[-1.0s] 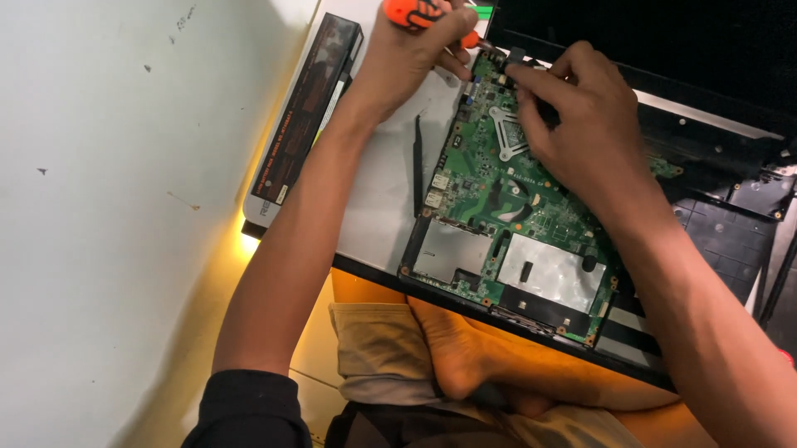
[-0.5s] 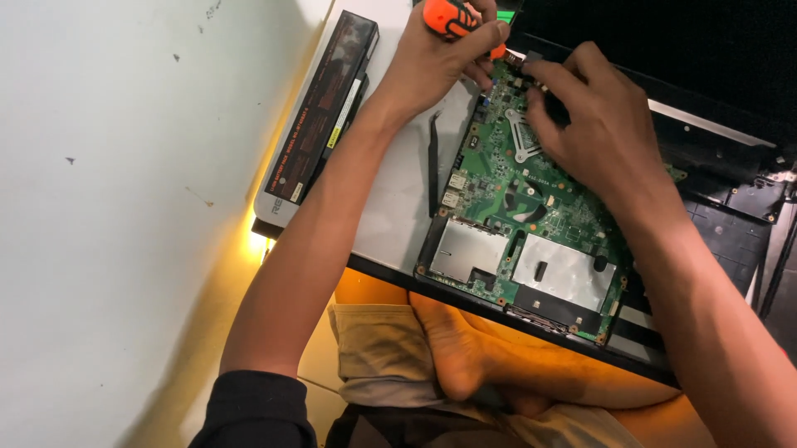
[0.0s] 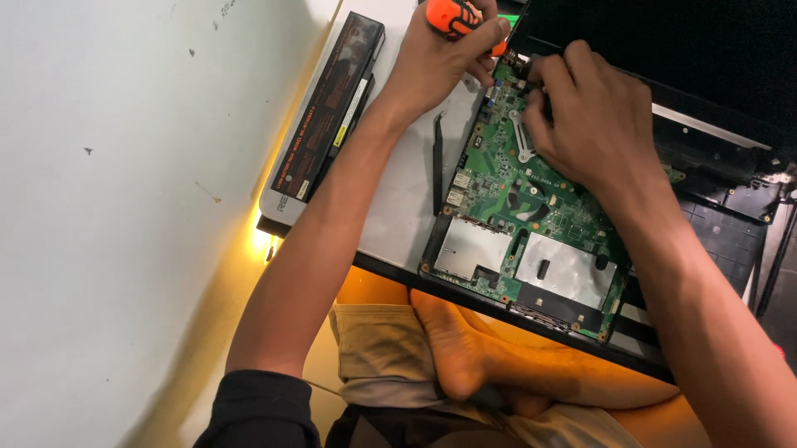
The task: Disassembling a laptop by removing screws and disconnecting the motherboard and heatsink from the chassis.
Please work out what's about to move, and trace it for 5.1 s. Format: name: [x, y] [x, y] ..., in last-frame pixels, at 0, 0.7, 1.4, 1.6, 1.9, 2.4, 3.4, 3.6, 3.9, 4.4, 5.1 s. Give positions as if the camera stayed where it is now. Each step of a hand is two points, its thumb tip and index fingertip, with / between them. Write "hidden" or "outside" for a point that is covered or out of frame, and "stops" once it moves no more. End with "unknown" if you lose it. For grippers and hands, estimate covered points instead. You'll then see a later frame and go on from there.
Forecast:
orange screwdriver: [463, 24] [463, 19] [461, 21] [461, 19] [456, 16] [492, 54] hidden outside outside [733, 251] [659, 275]
black laptop lid with screen: [670, 56] [670, 56] [670, 56] [670, 56] [670, 56] [670, 56] [670, 56] [667, 17] [663, 152] [703, 195] [703, 195]
small metal screwdriver bit: hidden hidden [519, 54] [518, 52] [515, 49] [569, 85] outside outside outside outside outside
left hand: [504, 29]/[501, 27] [506, 26]/[498, 27] [507, 27]/[495, 26] [507, 26]/[498, 26] [501, 21]/[490, 17] [547, 59]/[528, 55] unknown
right hand: [542, 87]/[547, 74] [542, 79]/[551, 75] [541, 77]/[550, 80] [546, 78]/[550, 76] [548, 73]/[553, 68] [578, 104]/[574, 104] outside outside outside outside outside

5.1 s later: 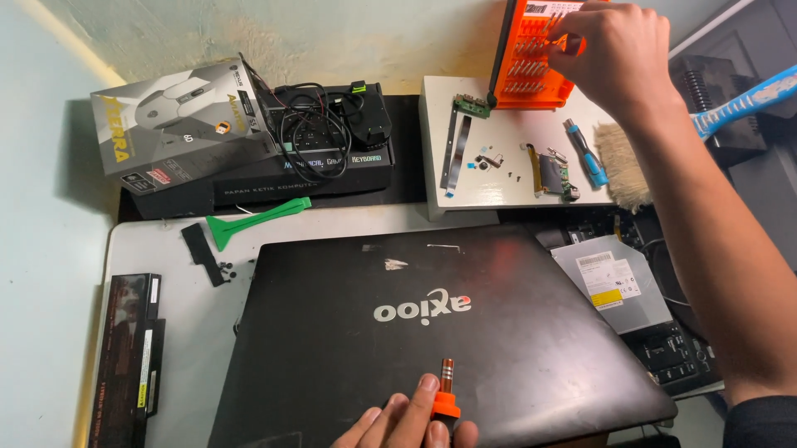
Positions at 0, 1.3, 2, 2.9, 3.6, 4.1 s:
orange screwdriver: [445, 411] [406, 400] [403, 408] [412, 420] [419, 421] [421, 421]
left hand: [451, 418]/[432, 392] [419, 398]/[407, 396] [415, 406]/[404, 405] [422, 417]/[410, 418] [429, 416]/[414, 420] [433, 424]/[419, 419]
right hand: [561, 49]/[559, 33] [556, 55]/[570, 30] [566, 49]/[570, 31] [569, 43]/[596, 36] [580, 80]/[580, 76] [568, 69]/[581, 54]

